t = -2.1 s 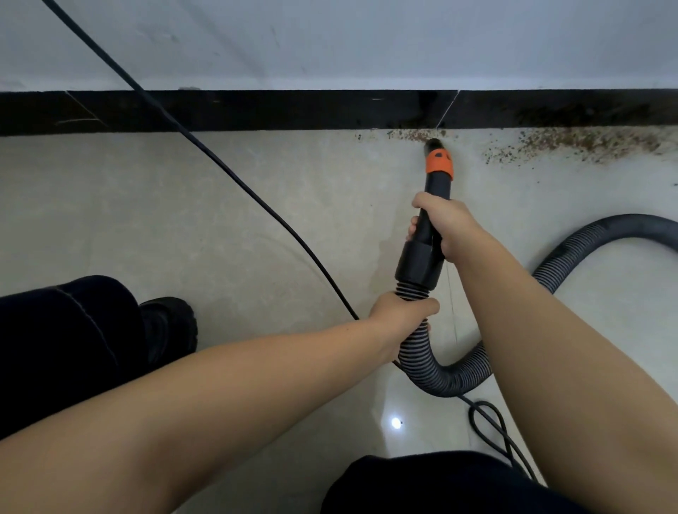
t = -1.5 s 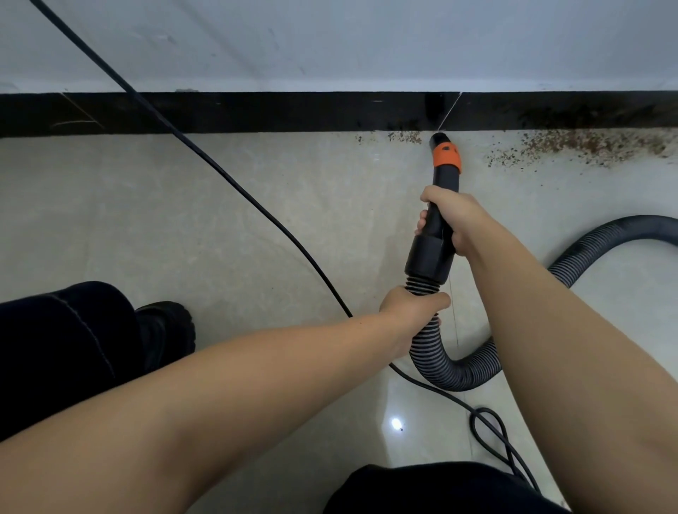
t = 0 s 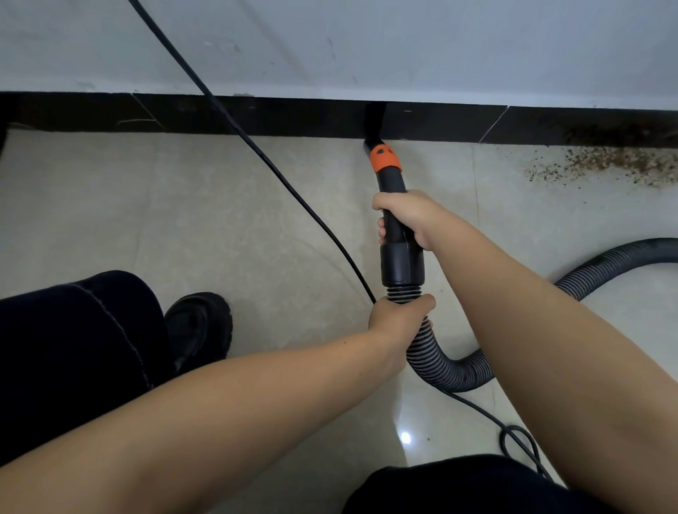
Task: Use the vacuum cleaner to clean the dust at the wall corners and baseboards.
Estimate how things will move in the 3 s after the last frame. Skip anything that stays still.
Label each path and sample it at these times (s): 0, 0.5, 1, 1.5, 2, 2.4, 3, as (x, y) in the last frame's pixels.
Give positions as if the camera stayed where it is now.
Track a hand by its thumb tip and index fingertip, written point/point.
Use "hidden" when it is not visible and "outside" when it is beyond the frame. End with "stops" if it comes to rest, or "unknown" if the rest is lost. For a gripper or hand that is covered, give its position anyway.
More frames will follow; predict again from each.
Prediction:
vacuum hose with black and orange nozzle: (398, 225) (460, 231) (499, 230) (564, 280) (579, 275) (606, 267) (594, 244)
left hand: (432, 303)/(426, 307) (470, 316)/(462, 318) (501, 309)/(490, 310) (551, 363)/(520, 352) (553, 348)/(540, 342) (603, 358)/(591, 354) (595, 336)/(586, 334)
right hand: (373, 211)/(379, 211) (438, 212)/(444, 215) (478, 208)/(483, 213) (544, 248)/(549, 256) (562, 245)/(568, 256) (578, 243)/(591, 248) (567, 222)/(577, 225)

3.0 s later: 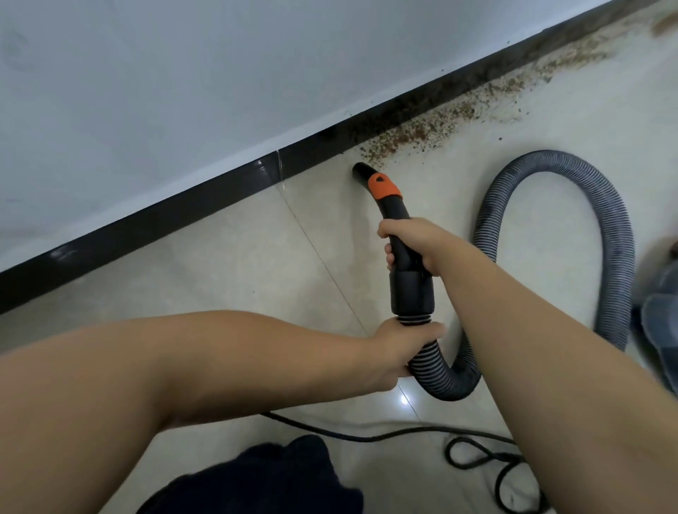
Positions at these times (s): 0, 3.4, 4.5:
vacuum hose with black and orange nozzle: (405, 250) (455, 238) (472, 212)
left hand: (443, 334)/(437, 333) (472, 318)/(464, 319) (494, 280)/(487, 282)
right hand: (377, 238)/(385, 238) (432, 225)/(438, 228) (446, 198)/(454, 201)

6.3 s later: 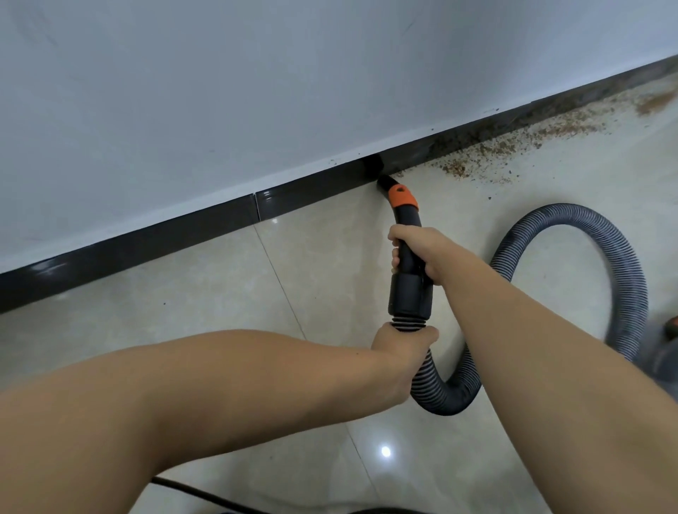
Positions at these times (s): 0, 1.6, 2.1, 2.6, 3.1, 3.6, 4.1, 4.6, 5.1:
vacuum hose with black and orange nozzle: (411, 256) (412, 310) (506, 349) outside hidden hidden hidden hidden hidden
right hand: (386, 241)/(394, 244) (385, 293)/(394, 297) (474, 324)/(484, 325) outside unknown

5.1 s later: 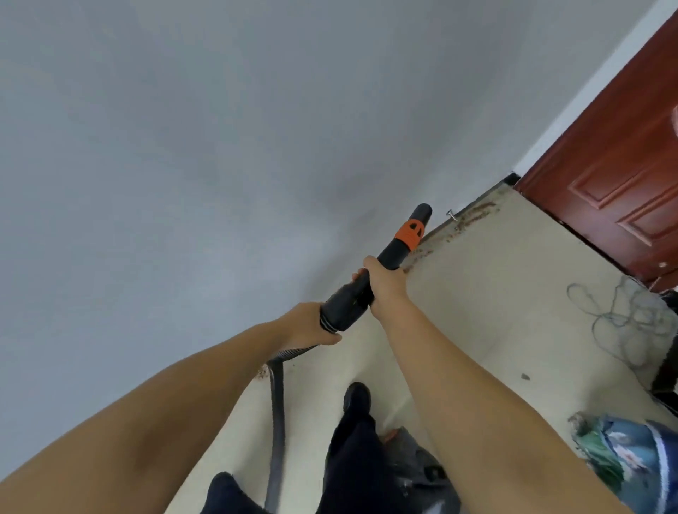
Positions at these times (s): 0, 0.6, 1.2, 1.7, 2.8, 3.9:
vacuum hose with black and orange nozzle: (381, 267) (399, 240) (419, 254) (377, 327) (352, 344) (335, 366)
left hand: (340, 338)/(333, 331) (377, 294)/(371, 288) (449, 289)/(441, 297) (427, 332)/(424, 337) (379, 337)/(379, 341) (364, 361)/(364, 365)
right hand: (362, 266)/(367, 268) (382, 238)/(389, 241) (402, 263)/(406, 260) (373, 340)/(371, 336) (346, 354)/(347, 351) (330, 373)/(330, 371)

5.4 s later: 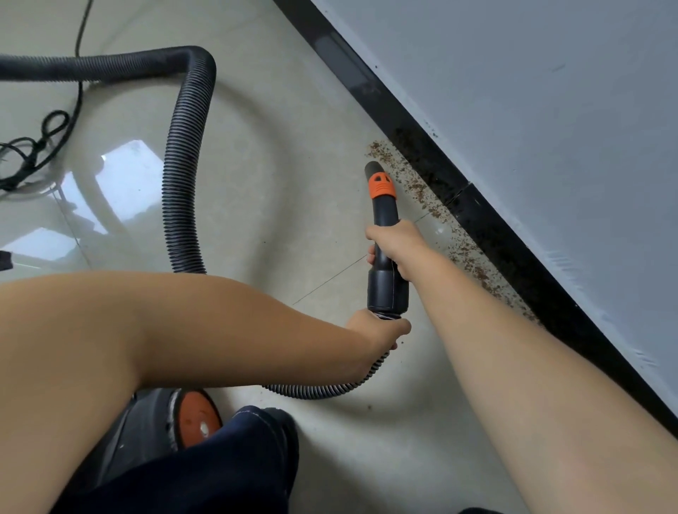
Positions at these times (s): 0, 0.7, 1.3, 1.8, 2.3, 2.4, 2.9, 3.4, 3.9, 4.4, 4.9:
vacuum hose with black and orange nozzle: (387, 246) (465, 303) (441, 271) (418, 228) (418, 221) (428, 231) (421, 239) (410, 219) (432, 280) (453, 334) (450, 399)
left hand: (405, 327)/(400, 327) (472, 399)/(457, 387) (451, 355)/(442, 351) (436, 306)/(429, 305) (440, 296)/(431, 295) (449, 309)/(439, 307) (447, 316)/(438, 315) (441, 293)/(432, 294) (477, 363)/(466, 362) (457, 436)/(450, 435) (440, 513)/(433, 510)
right hand: (368, 238)/(373, 236) (443, 289)/(450, 290) (420, 260)/(427, 258) (399, 223)/(403, 220) (399, 217)/(402, 215) (406, 227)/(410, 225) (397, 236)/(400, 234) (387, 217)/(391, 215) (406, 276)/(411, 272) (435, 321)/(441, 319) (430, 379)/(436, 379)

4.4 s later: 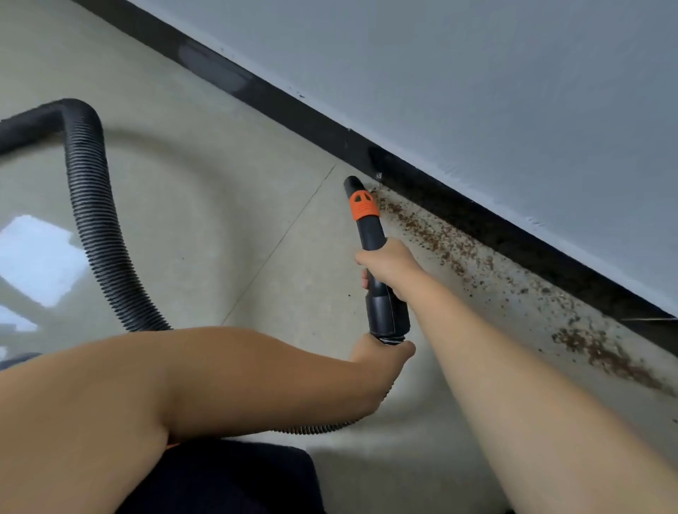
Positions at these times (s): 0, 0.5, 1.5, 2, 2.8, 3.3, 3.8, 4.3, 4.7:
vacuum hose with black and orange nozzle: (377, 265) (394, 320) (445, 378) (377, 332) (469, 358) (387, 319) (426, 326) (421, 312) (363, 279)
left hand: (410, 347)/(403, 349) (419, 416)/(412, 416) (433, 485)/(423, 471) (392, 429)/(385, 425) (460, 460)/(451, 452) (396, 415)/(388, 412) (423, 423)/(414, 415) (423, 405)/(414, 402) (377, 364)/(368, 362)
right hand: (361, 261)/(365, 257) (372, 311)/(378, 309) (428, 359)/(436, 361) (358, 316)/(363, 312) (450, 339)/(454, 337) (369, 305)/(375, 300) (409, 310)/(415, 307) (402, 295)/(409, 294) (344, 265)/(353, 263)

